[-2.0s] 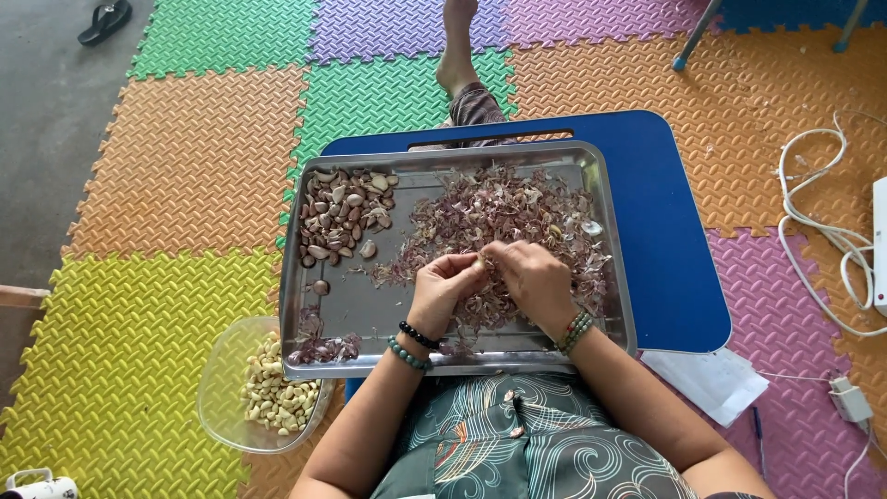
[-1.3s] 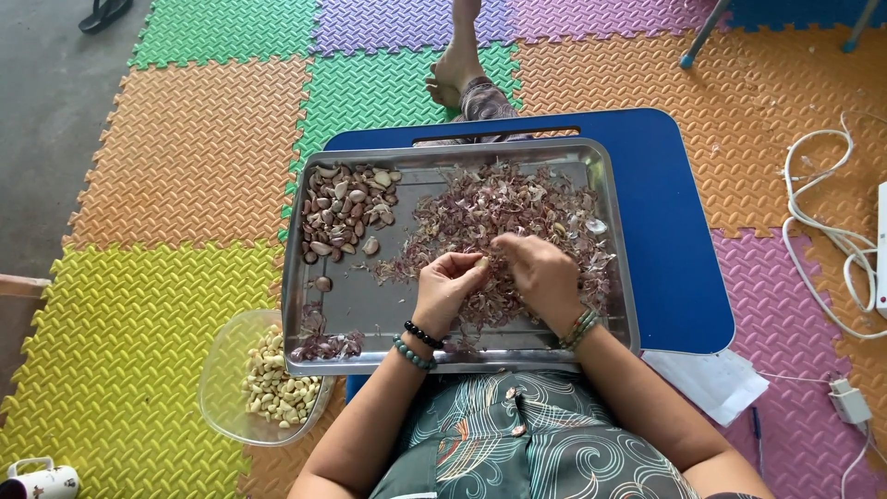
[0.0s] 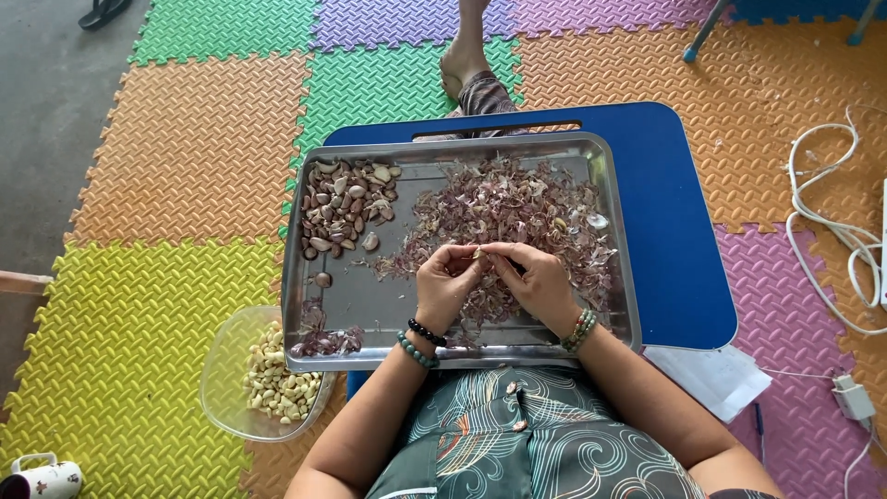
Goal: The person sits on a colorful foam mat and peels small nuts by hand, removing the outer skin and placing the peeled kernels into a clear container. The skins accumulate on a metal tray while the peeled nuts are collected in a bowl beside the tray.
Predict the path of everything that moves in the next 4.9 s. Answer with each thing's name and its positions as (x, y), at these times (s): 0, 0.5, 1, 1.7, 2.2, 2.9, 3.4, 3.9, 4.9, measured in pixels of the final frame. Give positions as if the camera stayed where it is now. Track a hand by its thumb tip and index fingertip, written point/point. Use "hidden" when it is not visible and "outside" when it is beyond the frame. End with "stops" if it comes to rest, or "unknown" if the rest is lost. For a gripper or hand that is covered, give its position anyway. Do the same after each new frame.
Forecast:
small garlic clove: (477, 254) (479, 254) (477, 251) (475, 250) (478, 249) (477, 251) (479, 250) (504, 275) (480, 251)
small dark-handled knife: (514, 265) (511, 259) (507, 254) (518, 249) (513, 259) (526, 248) (515, 261) stops
left hand: (485, 260)/(476, 250) (483, 261)/(474, 253) (482, 253)/(474, 242) (481, 254)/(471, 244) (478, 255)/(471, 244) (480, 255)/(472, 249) (479, 256)/(473, 252) (506, 286)/(498, 277) (479, 259)/(476, 246)
right hand: (495, 256)/(482, 247) (497, 253)/(484, 246) (494, 257)/(484, 240) (509, 243)/(497, 233) (492, 257)/(482, 241) (513, 243)/(502, 234) (494, 255)/(484, 245) (515, 233)/(506, 226) (494, 257)/(486, 249)

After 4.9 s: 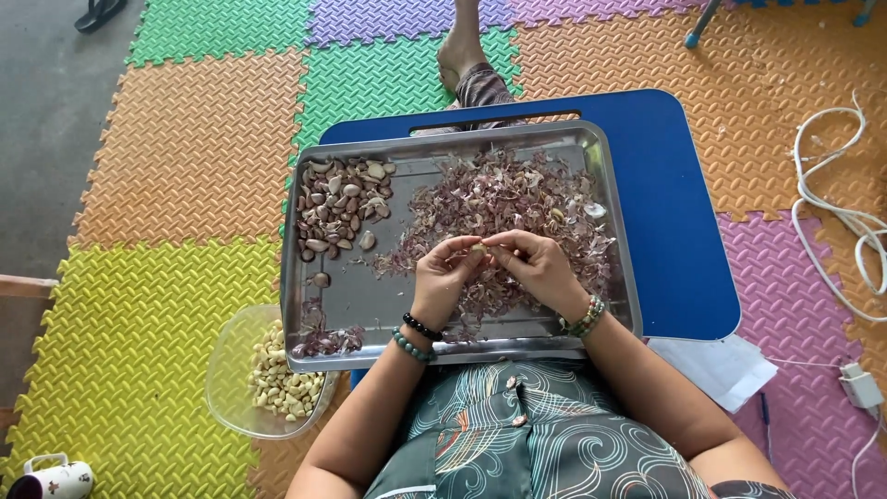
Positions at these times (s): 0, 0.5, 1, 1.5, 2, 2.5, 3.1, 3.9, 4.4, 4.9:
right hand: (494, 251)/(485, 244) (500, 247)/(489, 230) (495, 251)/(487, 239) (493, 254)/(485, 238) (499, 243)/(492, 226) (494, 248)/(485, 240) stops

